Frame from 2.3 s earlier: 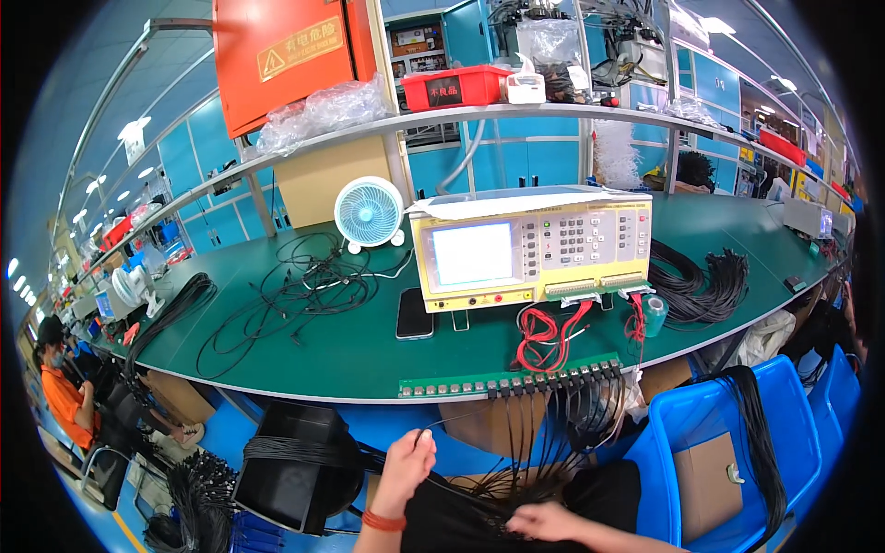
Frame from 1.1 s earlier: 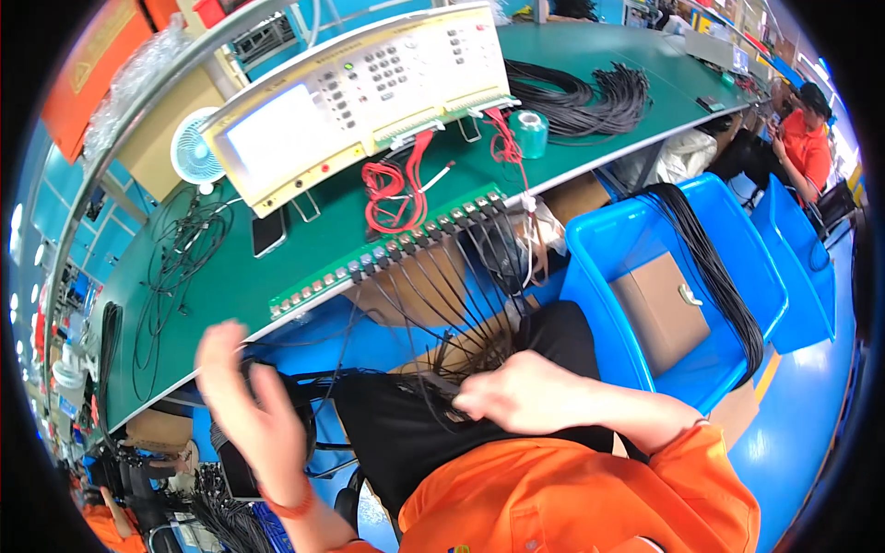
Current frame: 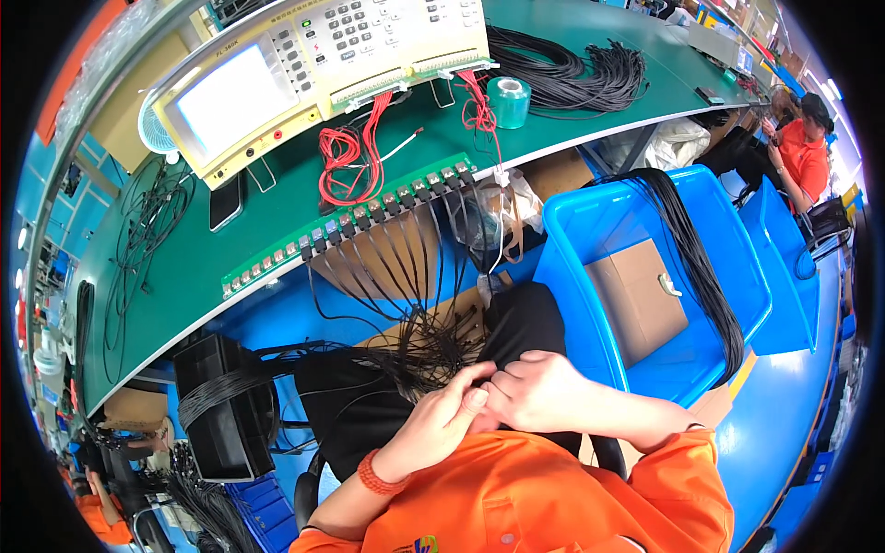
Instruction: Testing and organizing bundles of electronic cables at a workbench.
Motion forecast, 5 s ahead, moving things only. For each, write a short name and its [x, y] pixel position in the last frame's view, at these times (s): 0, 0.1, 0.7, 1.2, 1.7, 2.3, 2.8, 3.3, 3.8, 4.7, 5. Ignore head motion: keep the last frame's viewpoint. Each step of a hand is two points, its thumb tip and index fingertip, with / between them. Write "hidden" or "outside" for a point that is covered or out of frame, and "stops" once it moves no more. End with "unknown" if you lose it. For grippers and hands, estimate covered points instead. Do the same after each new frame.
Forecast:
bundle of black cables: [422, 353] [421, 348] [406, 332] [403, 322] [399, 329] [404, 329] [410, 338] [406, 335] [405, 342] [417, 340] [414, 335]
white test lead cable: [499, 235] [499, 235] [512, 239] [476, 242] [473, 256] [485, 257] [544, 204] stops
left hand: [473, 397]/[477, 375] [462, 397]/[468, 389] [416, 371]/[436, 375] [431, 348]/[448, 345] [440, 358]/[453, 356] [462, 366]/[460, 377] [304, 269]/[321, 280] [305, 282]/[324, 292] [328, 286]/[341, 301] [361, 241]/[371, 257] [357, 246]/[368, 261]
right hand: [502, 399]/[514, 388] [506, 373]/[516, 355] [485, 282]/[488, 278] [493, 331]/[487, 322] [468, 350]/[464, 345] [484, 364]/[484, 361] [485, 216]/[493, 231] [480, 204]/[471, 223] [489, 199]/[475, 222] [433, 208]/[436, 227] [452, 202]/[448, 226]

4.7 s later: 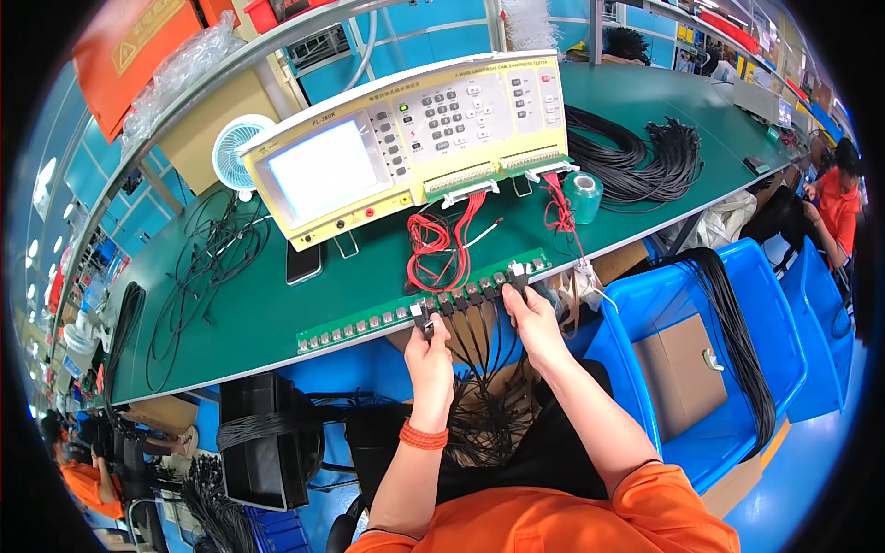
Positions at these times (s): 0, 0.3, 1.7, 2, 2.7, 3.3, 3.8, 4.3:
bundle of black cables: [481, 415] [479, 410] [394, 439] [320, 458] [228, 426] [240, 425] [242, 431] [241, 396]
left hand: [440, 322]/[448, 337] [436, 326]/[444, 340] [489, 424]/[488, 409] [303, 381]/[312, 382] [207, 421]/[214, 422] [211, 418]/[215, 416] [196, 426]/[197, 421] [207, 367]/[221, 365]
right hand: [508, 297]/[509, 314] [526, 293]/[519, 314] [438, 413]/[433, 410] [328, 451]/[330, 401] [243, 415]/[214, 397] [268, 429]/[256, 415] [310, 430]/[300, 414] [329, 368]/[340, 366]

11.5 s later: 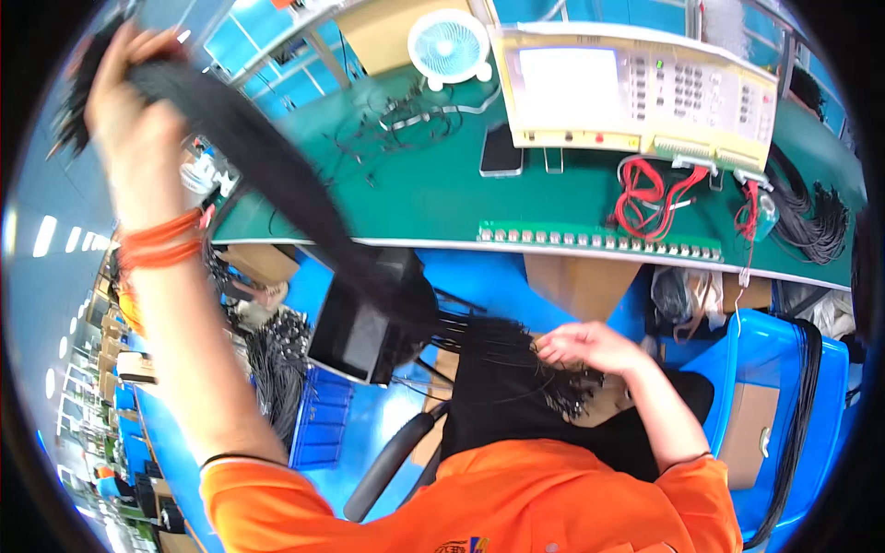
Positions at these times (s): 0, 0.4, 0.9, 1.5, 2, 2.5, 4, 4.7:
bundle of black cables: [311, 214] [544, 141] [302, 332] [464, 447] [542, 433] hidden [649, 324] [724, 416]
right hand: [561, 343]/[548, 345] [608, 306]/[487, 297] [580, 295]/[578, 295] [653, 324]/[652, 333] [699, 317]/[696, 322] unknown

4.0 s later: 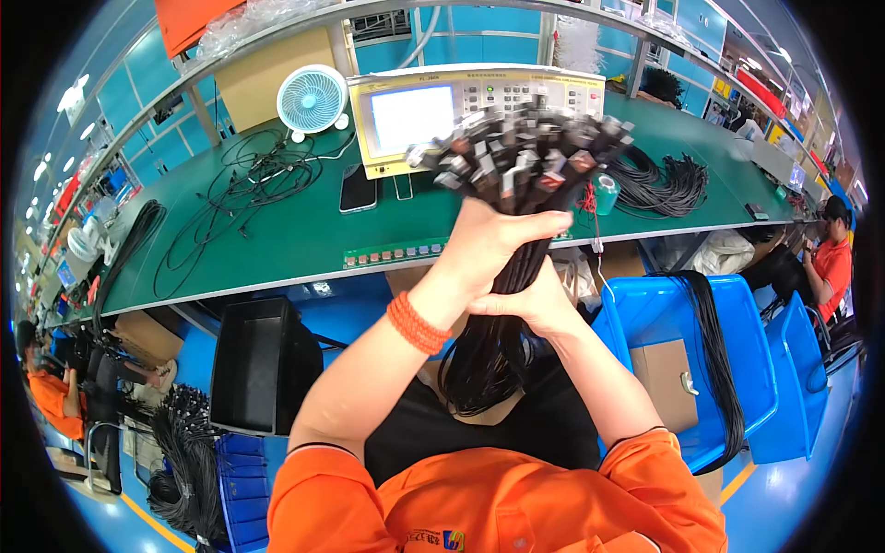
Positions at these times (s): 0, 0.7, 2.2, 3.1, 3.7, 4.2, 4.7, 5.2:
bundle of black cables: [505, 283] [587, 304] [410, 289] [410, 343] [405, 390] [419, 393] [512, 347] [510, 344]
green roll of wrapping film: [604, 194] [604, 194] [604, 194] [623, 200] [527, 380] [536, 400] [541, 409] [552, 409]
left hand: [560, 222]/[556, 184] [363, 328]/[479, 272] [474, 392]/[472, 372] [488, 397]/[479, 384] [509, 405]/[502, 389] [519, 425]/[510, 409] [527, 415]/[521, 399] [538, 412]/[532, 395]
right hand: [480, 304]/[486, 253] [576, 318]/[608, 267] [440, 382]/[481, 284] [619, 220]/[630, 200] [523, 404]/[537, 386] [547, 395]/[550, 387] [602, 375]/[603, 370] [562, 400]/[563, 398]

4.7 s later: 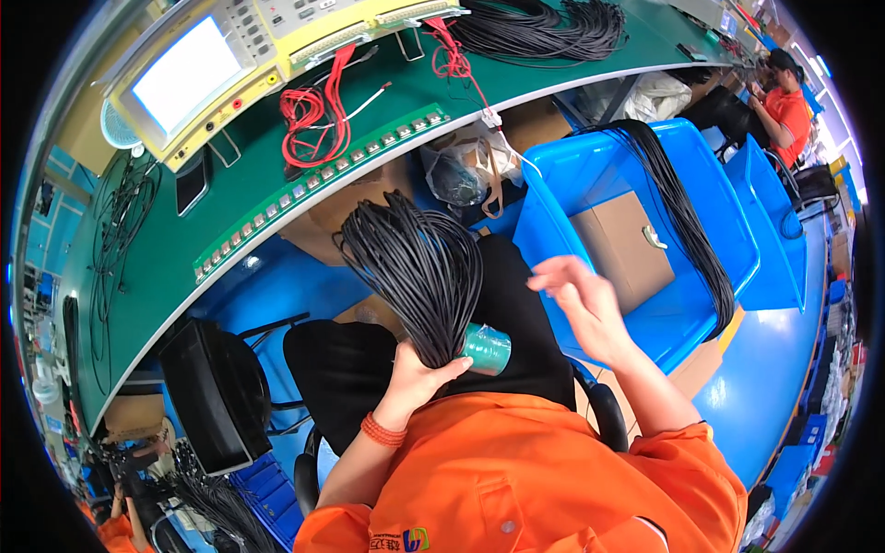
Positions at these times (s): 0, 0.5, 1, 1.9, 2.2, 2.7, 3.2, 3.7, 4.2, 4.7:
bundle of black cables: [422, 283] [417, 282] [508, 277] [533, 283] [536, 304] [539, 310] [538, 275] [590, 347] [523, 326] [477, 232]
green roll of wrapping film: [484, 348] [497, 345] [538, 339] [532, 366] [542, 373] [539, 361] [522, 351] [490, 318] [494, 280] [490, 334]
left hand: [470, 363]/[457, 342] [481, 357]/[467, 335] [521, 364]/[506, 320] [509, 374]/[502, 342] [506, 374]/[493, 346] [503, 357]/[501, 319] [497, 338]/[490, 301] [497, 421]/[508, 380] [488, 365]/[471, 331] [460, 329]/[441, 298]
right hand: [546, 298]/[547, 286] [507, 329]/[508, 325] [565, 289]/[560, 298] [518, 344]/[519, 339] [505, 318]/[507, 310] [507, 284]/[505, 280] [536, 317]/[514, 343] [513, 293]/[456, 315] [499, 315]/[481, 274] [515, 318]/[489, 295]

